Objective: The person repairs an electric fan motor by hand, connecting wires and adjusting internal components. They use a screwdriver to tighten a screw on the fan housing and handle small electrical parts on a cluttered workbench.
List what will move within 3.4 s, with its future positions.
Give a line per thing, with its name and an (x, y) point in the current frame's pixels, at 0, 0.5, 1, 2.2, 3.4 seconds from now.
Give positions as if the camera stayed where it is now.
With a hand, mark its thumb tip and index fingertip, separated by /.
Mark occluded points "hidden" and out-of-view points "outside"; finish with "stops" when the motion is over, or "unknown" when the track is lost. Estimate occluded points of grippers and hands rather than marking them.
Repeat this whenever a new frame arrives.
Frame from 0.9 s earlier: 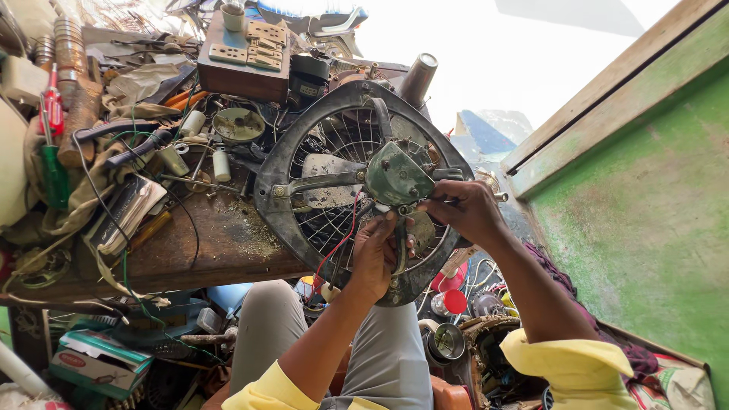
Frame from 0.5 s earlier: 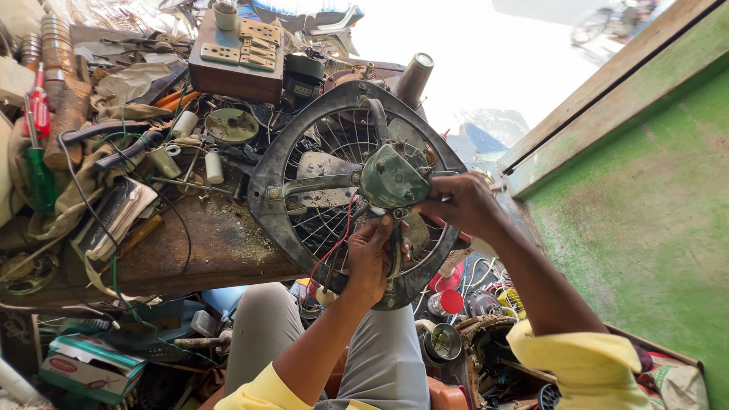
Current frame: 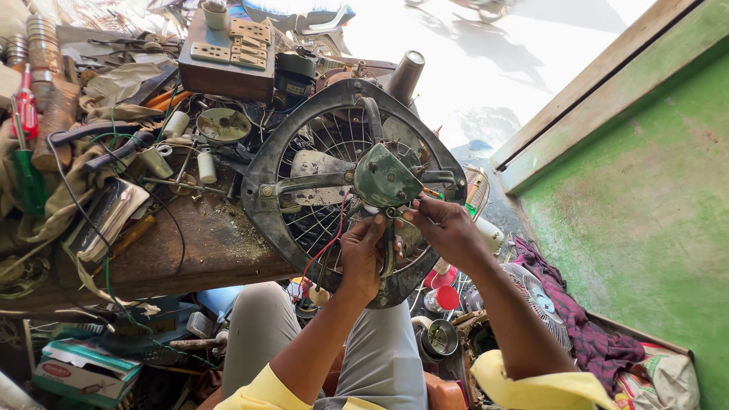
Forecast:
metal spanner: (415, 211) (412, 214) (421, 226) (409, 230) (408, 234)
right hand: (409, 214)/(413, 203) (409, 217)/(413, 209) (441, 241)/(437, 252) (421, 235)/(418, 251) (416, 232)/(418, 265)

